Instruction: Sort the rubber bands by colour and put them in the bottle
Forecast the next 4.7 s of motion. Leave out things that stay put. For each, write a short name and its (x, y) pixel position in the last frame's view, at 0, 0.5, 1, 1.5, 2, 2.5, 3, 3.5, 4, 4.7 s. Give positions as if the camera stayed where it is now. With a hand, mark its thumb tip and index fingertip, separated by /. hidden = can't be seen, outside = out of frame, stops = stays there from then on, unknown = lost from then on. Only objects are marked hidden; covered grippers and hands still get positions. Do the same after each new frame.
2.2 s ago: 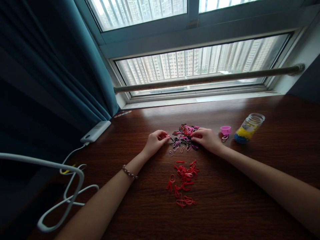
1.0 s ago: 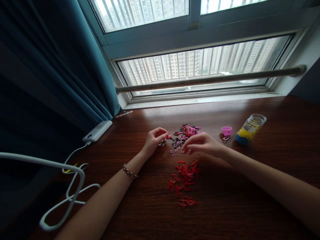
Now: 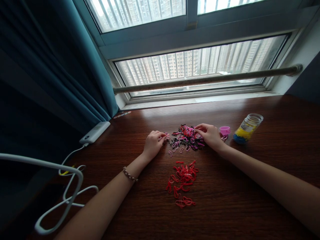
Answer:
left hand: (166, 136)/(167, 137) (165, 134)/(163, 135) (165, 134)/(164, 132) (166, 135)/(164, 134) (166, 135)/(164, 132) (165, 134)/(165, 133) (165, 133)/(164, 134) (164, 133)/(165, 133) (166, 134)/(163, 135) (164, 133)/(163, 131)
right hand: (196, 130)/(194, 129) (194, 131)/(193, 133) (197, 135)/(195, 131) (194, 131)/(193, 128) (193, 132)/(192, 131) (190, 135)/(187, 133) (189, 137)/(186, 134) (190, 139)/(186, 139) (190, 144)/(186, 144) (189, 136)/(186, 136)

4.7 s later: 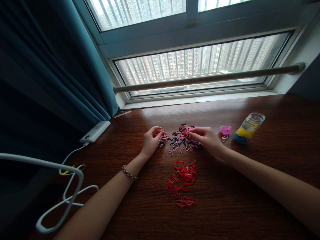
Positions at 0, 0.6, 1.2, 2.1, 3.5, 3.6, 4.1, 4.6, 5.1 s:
red rubber band: (162, 132) (184, 155) hidden hidden hidden hidden hidden hidden hidden
red rubber band: hidden hidden (196, 128) (191, 127) (175, 168) hidden hidden hidden hidden
left hand: (164, 132)/(163, 130) (183, 153)/(184, 154) (168, 136)/(170, 133) (167, 137)/(168, 136) (164, 137)/(171, 136) (163, 138)/(171, 136) (187, 161)/(189, 162) (180, 149)/(180, 152) (177, 143)/(178, 138)
right hand: (189, 135)/(186, 135) (196, 132)/(196, 133) (197, 130)/(196, 130) (196, 130)/(191, 127) (179, 165)/(178, 167) (181, 156)/(178, 160) (192, 137)/(186, 136) (195, 133)/(191, 132) (191, 137)/(186, 136)

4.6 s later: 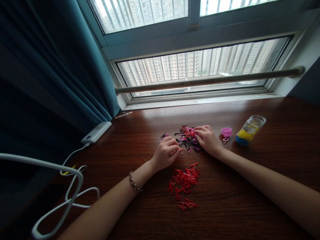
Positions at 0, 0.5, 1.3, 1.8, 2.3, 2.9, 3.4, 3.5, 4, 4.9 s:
left hand: (182, 151)/(181, 154) (178, 145)/(180, 139) (183, 163)/(181, 165) (180, 147)/(183, 144) (182, 148)/(185, 140) (177, 144)/(181, 143) (170, 137)/(169, 135) stops
right hand: (196, 134)/(192, 133) (192, 138)/(188, 137) (190, 139)/(185, 136) (190, 139)/(185, 139) (189, 143)/(183, 142) (190, 141)/(181, 138) (188, 143)/(183, 141) (188, 143)/(182, 141) (192, 137)/(188, 136) (195, 133)/(191, 132)

